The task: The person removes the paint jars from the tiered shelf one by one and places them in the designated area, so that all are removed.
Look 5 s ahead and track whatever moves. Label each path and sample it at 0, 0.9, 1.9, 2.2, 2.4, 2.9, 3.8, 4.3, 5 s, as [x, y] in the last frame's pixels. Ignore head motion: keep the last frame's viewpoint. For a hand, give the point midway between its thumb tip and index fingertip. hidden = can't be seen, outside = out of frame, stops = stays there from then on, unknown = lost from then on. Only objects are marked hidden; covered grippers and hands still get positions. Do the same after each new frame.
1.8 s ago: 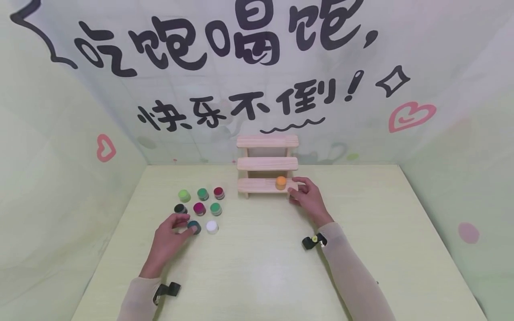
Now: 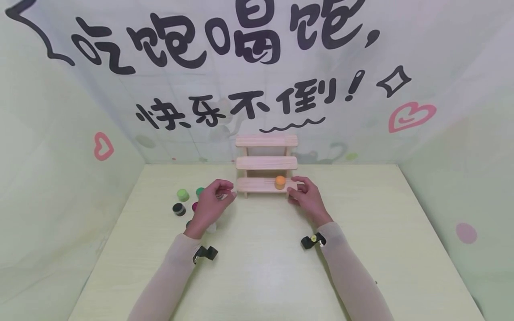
orange-lidded paint jar: [280, 182] [280, 182] [281, 182] [280, 182] [279, 182] [274, 181] [254, 188] [241, 194] [221, 201]
left hand: [235, 190] [265, 178] [283, 181] [283, 181] [283, 181] [278, 180] [257, 187] [244, 194] [223, 200]

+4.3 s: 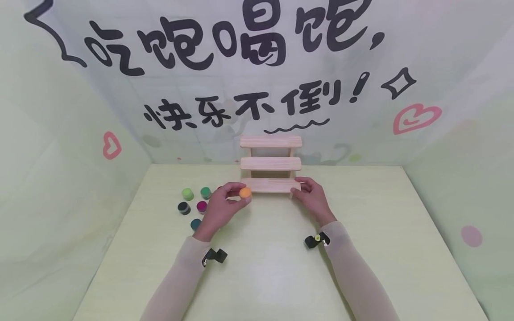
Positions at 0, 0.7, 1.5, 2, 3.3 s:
orange-lidded paint jar: [246, 193] [225, 200] [193, 210] [182, 218] [178, 224]
left hand: [248, 193] [228, 199] [195, 207] [183, 216] [178, 222]

